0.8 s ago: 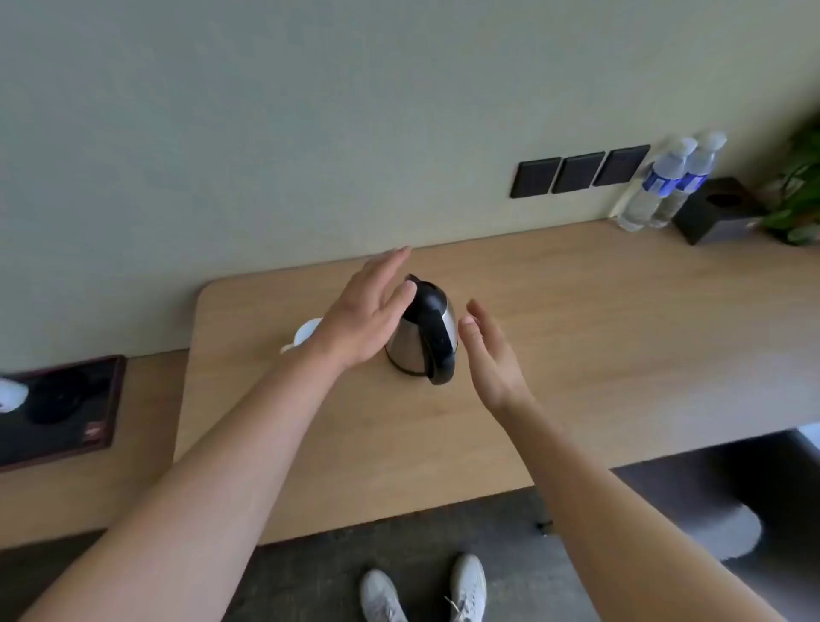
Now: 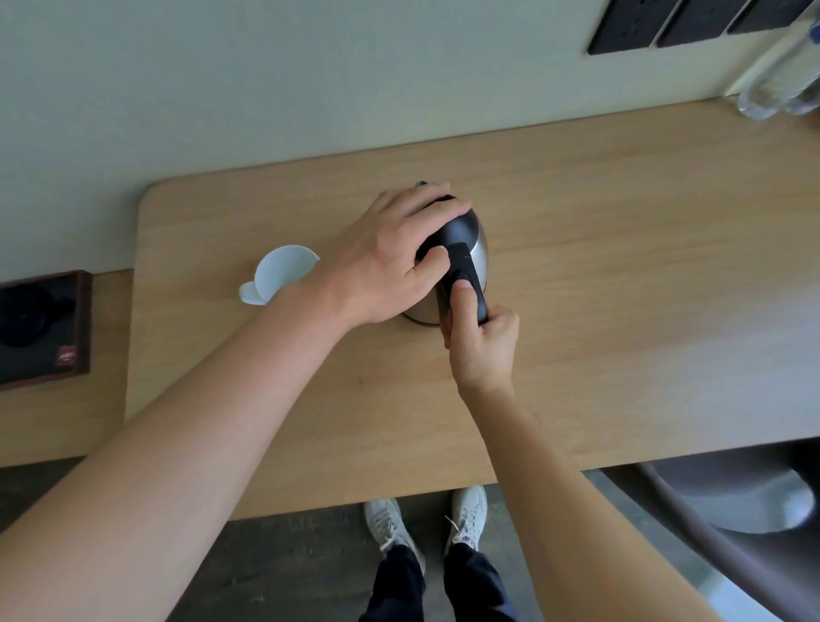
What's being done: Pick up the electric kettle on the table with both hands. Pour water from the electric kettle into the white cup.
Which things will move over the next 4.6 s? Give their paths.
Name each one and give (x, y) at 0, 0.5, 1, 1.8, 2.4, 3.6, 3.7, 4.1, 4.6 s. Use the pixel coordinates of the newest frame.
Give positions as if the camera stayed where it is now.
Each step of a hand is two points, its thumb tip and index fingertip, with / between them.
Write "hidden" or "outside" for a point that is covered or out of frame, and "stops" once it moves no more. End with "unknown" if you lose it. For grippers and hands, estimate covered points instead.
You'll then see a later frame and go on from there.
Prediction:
steel electric kettle with black handle: (445, 260) (447, 256) (337, 288) (320, 278) (324, 274) (321, 278) (321, 278) (322, 279) (327, 274)
left hand: (428, 251)/(455, 209) (432, 263)/(426, 172) (338, 305)/(287, 226) (330, 287)/(265, 224) (334, 286)/(273, 221) (329, 287)/(264, 220) (328, 287)/(266, 220) (321, 291)/(271, 222) (338, 304)/(293, 214)
right hand: (454, 284)/(466, 339) (504, 227)/(543, 285) (368, 216)/(444, 245) (333, 205)/(410, 225) (332, 201)/(407, 220) (326, 202)/(421, 216) (324, 202)/(422, 216) (323, 199)/(425, 218) (391, 204)/(456, 263)

